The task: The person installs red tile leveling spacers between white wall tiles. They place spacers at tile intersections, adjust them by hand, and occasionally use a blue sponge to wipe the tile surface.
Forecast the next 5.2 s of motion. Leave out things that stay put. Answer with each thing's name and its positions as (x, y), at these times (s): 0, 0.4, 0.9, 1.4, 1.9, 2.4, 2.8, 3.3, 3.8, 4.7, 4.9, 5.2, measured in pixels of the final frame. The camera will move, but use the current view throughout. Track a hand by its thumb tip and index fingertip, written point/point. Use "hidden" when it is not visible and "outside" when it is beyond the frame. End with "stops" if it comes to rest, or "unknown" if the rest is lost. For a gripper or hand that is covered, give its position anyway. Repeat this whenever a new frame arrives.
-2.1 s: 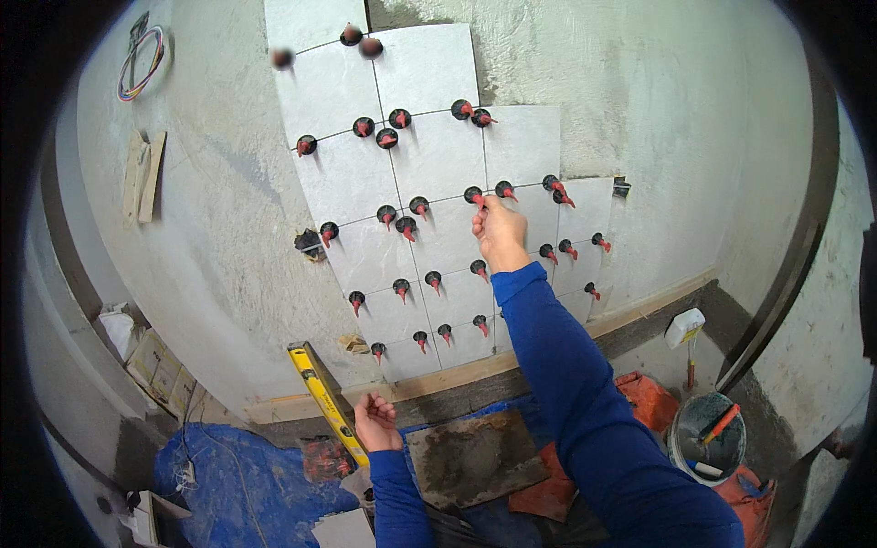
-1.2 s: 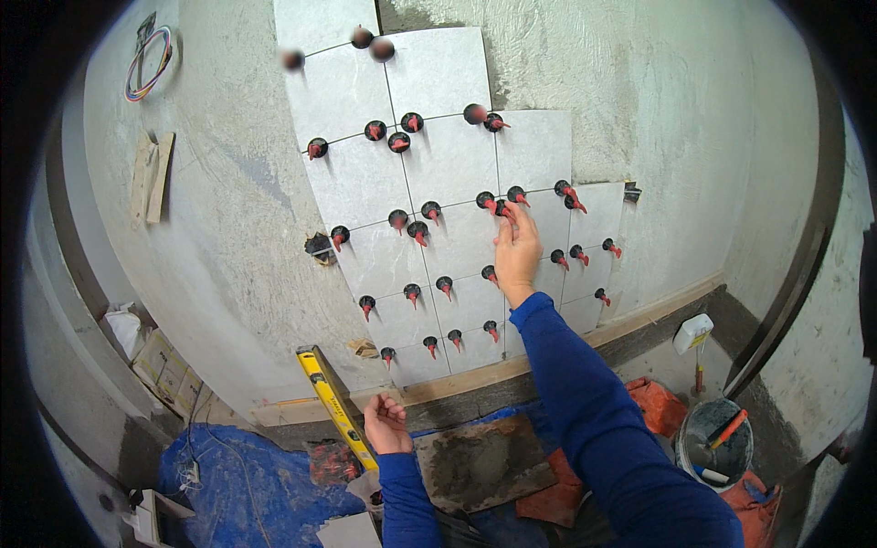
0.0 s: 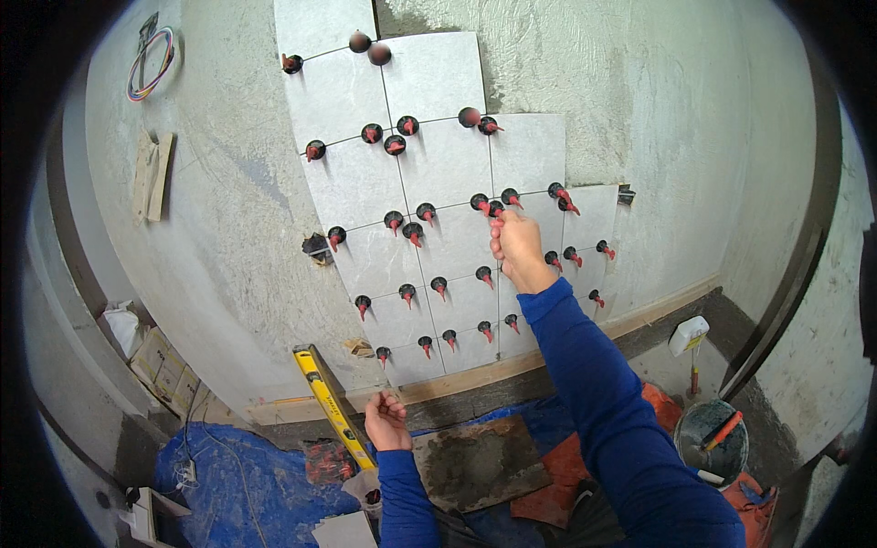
black and red tile leveling spacer: (496, 210) (497, 210) (498, 210) (495, 211) (496, 213) (494, 217) (494, 212) (525, 279) (517, 394) (625, 416) (650, 409) (662, 406)
left hand: (372, 396)/(384, 394) (372, 396)/(385, 394) (372, 396)/(384, 393) (487, 260)/(479, 229) (490, 227)/(488, 208) (500, 268)/(493, 269) (497, 390)/(495, 393) (482, 396)/(484, 397) (505, 389)/(506, 386) (631, 420)/(632, 402) (628, 402)/(627, 394) (522, 418)/(522, 424)
right hand: (502, 212)/(493, 224) (494, 220)/(506, 214) (501, 221)/(502, 207) (504, 223)/(511, 221) (500, 225)/(509, 229) (498, 225)/(505, 231) (496, 219)/(502, 227) (538, 283)/(525, 301) (532, 391)/(528, 406) (635, 412)/(631, 426) (668, 406)/(663, 418) (697, 431)/(698, 438)

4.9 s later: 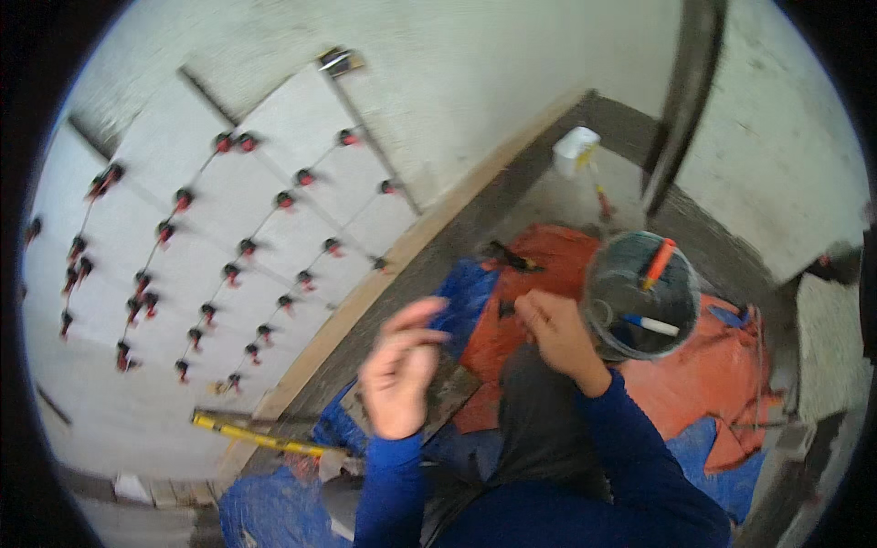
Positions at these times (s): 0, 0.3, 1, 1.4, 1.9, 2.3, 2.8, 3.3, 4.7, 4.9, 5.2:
black and red tile leveling spacer: (508, 310) (534, 291) (575, 259) (594, 244) (368, 360) (366, 386) (336, 492) hidden hidden hidden hidden
black and red tile leveling spacer: (247, 142) (247, 142) (247, 142) (247, 142) (247, 142) (247, 142) (247, 142) (247, 142) (252, 143) (257, 139) (262, 133)
left hand: (427, 355)/(433, 334) (358, 385)/(371, 383) (369, 423)/(376, 426) (403, 404)/(398, 398) (367, 380)/(353, 362) (341, 406)/(345, 395) (332, 498)/(334, 494) (300, 441)/(301, 443) (355, 413)/(354, 414) stops
right hand: (532, 300)/(536, 311) (624, 270)/(631, 275) (629, 272)/(631, 271) (600, 251)/(600, 253) (374, 349)/(379, 364) (378, 373)/(377, 376) (405, 365)/(402, 360) (370, 250)/(375, 241) (257, 145)/(277, 132) (263, 142)/(287, 129) (263, 134)/(287, 136)

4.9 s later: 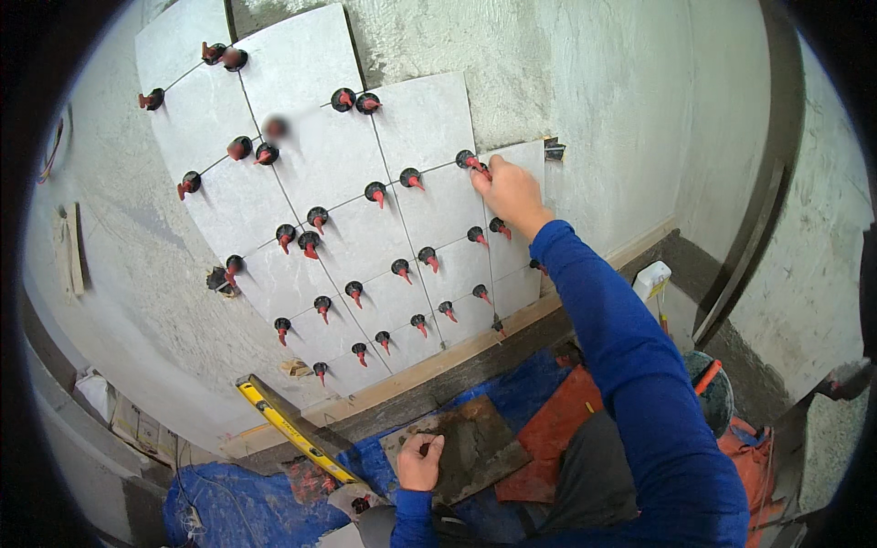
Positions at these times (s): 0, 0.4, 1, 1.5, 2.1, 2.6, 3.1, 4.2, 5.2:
left hand: (441, 438)/(432, 441) (436, 438)/(429, 439) (430, 440)/(422, 440) (430, 440)/(423, 442) (424, 371)/(418, 363) (477, 169)/(487, 163) (479, 174)/(487, 168) (472, 207)/(469, 193) (447, 453)/(437, 453)

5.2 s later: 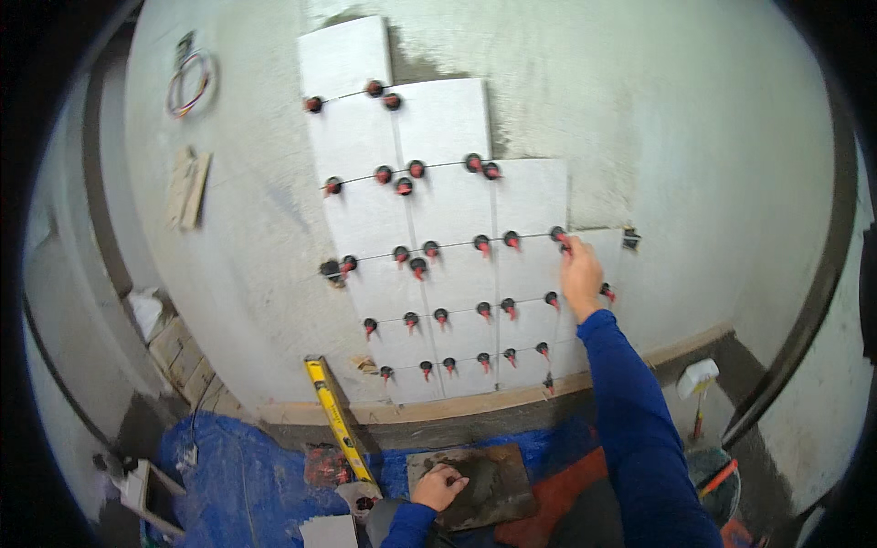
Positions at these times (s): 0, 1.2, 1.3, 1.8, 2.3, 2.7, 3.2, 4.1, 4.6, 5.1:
black and red tile leveling spacer: (566, 247) (579, 240) (576, 242) (567, 246) (565, 246) (564, 245) (566, 247) (566, 246) (567, 245) (570, 297)
right hand: (566, 254)/(569, 243) (577, 239)/(578, 241) (574, 242)/(576, 244) (571, 249)/(570, 248) (573, 249)/(567, 249) (571, 249)/(567, 246) (565, 250)/(573, 248) (567, 247)/(577, 248) (568, 250)/(574, 254) (574, 307)/(574, 314)

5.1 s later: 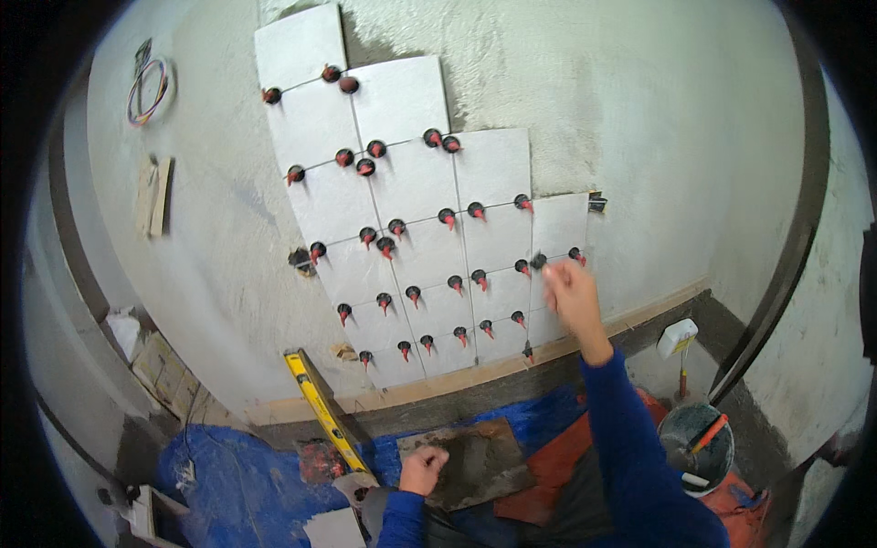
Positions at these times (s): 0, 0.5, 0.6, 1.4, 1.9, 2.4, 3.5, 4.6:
black and red tile leveling spacer: (540, 263) (458, 423) (459, 436) (682, 434) (658, 424) (617, 405) hidden hidden
left hand: (447, 454)/(441, 455) (446, 425)/(443, 422) (442, 431)/(439, 432) (427, 468)/(427, 480) (470, 489)/(468, 492) (539, 465)/(533, 445) (648, 412)/(642, 403) (684, 459)/(680, 453)
right hand: (545, 272)/(546, 280) (472, 423)/(475, 426) (470, 433)/(476, 437) (681, 433)/(684, 437) (662, 459)/(667, 457) (622, 421)/(622, 417) (671, 454)/(675, 453) (668, 464)/(672, 467)

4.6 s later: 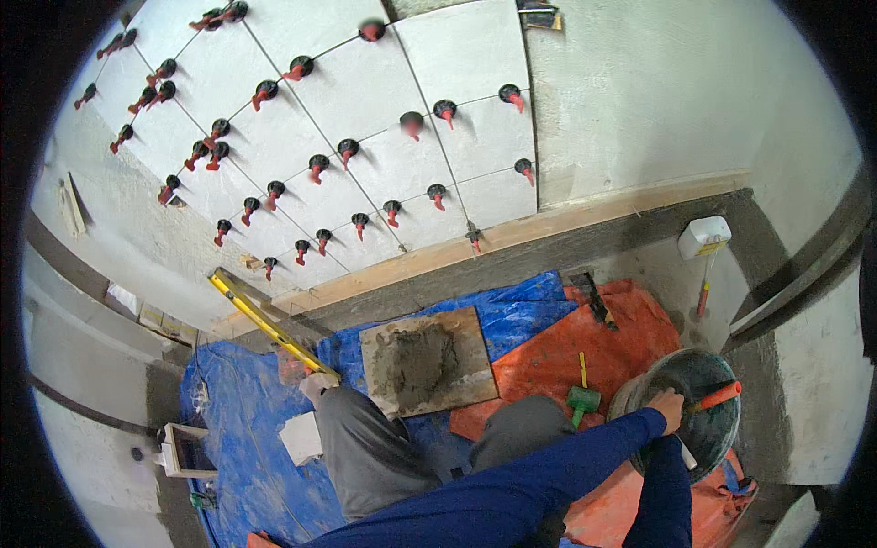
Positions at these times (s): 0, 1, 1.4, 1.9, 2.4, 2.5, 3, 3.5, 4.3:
blue sponge: hidden hidden (693, 408) (703, 406) hidden hidden hidden (705, 334) (388, 227)
left hand: (676, 418)/(675, 405) (672, 363)/(661, 357) (690, 396)/(683, 379) (706, 388)/(704, 393) (700, 392)/(705, 404) (699, 390)/(699, 402) (701, 396)/(688, 403) (697, 354)/(680, 318) (344, 321)/(377, 324)
right hand: (661, 407)/(666, 411) (653, 407)/(662, 413) (713, 402)/(701, 391) (713, 398)/(706, 403) (706, 403)/(704, 408) (700, 411)/(699, 412) (699, 438)/(710, 433) (683, 383)/(696, 359) (391, 236)/(394, 217)

